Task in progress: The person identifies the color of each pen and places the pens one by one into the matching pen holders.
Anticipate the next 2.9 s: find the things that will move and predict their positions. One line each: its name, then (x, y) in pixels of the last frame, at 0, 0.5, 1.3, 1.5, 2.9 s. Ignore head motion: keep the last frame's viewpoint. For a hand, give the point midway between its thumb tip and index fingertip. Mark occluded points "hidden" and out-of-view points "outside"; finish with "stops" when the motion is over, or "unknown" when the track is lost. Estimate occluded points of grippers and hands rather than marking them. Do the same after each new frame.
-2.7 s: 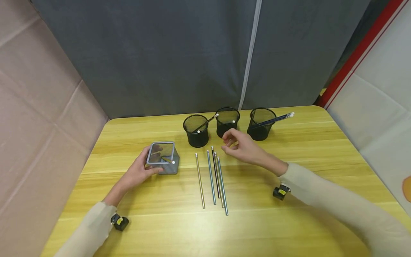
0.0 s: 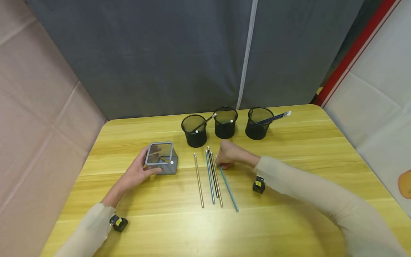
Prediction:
teal pencil: (227, 184) (229, 180) (230, 175) (230, 174) (222, 161)
right hand: (221, 165) (221, 163) (221, 155) (221, 153) (220, 140)

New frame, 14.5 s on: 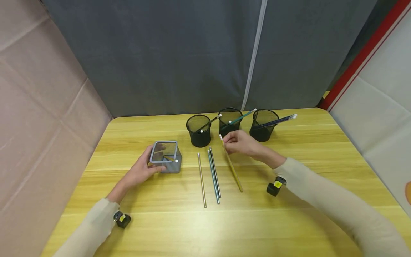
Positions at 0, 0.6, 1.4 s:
yellow pencil: (231, 163) (230, 157) (228, 146)
right hand: (224, 146) (226, 141) (229, 131)

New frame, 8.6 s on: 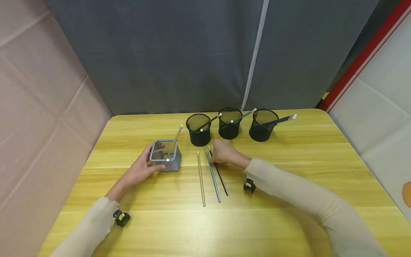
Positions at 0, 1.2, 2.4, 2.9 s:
black pencil: (218, 171) (221, 171) (220, 151) (216, 132)
right hand: (214, 162) (214, 160) (218, 139) (216, 121)

